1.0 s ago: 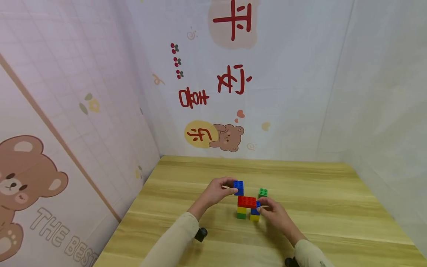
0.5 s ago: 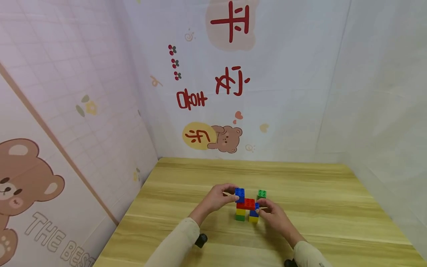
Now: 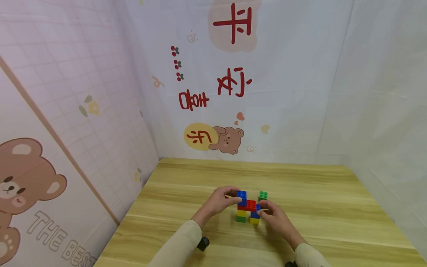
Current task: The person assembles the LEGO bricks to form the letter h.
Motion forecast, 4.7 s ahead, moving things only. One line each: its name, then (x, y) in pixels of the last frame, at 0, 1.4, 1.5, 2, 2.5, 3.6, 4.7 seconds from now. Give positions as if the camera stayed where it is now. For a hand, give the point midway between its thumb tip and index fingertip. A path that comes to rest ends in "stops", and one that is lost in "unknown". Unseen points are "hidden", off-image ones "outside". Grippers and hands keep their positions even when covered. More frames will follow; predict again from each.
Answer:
green square LEGO brick: (263, 196) (263, 196) (263, 196) (263, 196) (261, 198) (250, 180) (242, 193)
right hand: (258, 210) (258, 210) (258, 210) (271, 197) (265, 199) (253, 178) (244, 194)

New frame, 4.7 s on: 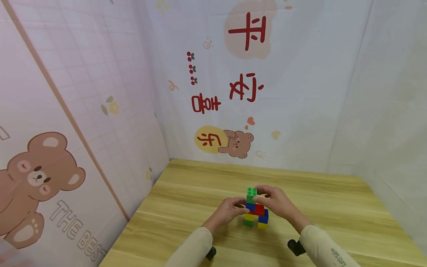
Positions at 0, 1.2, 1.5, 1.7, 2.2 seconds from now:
right hand: (253, 196) (269, 203) (268, 214) stops

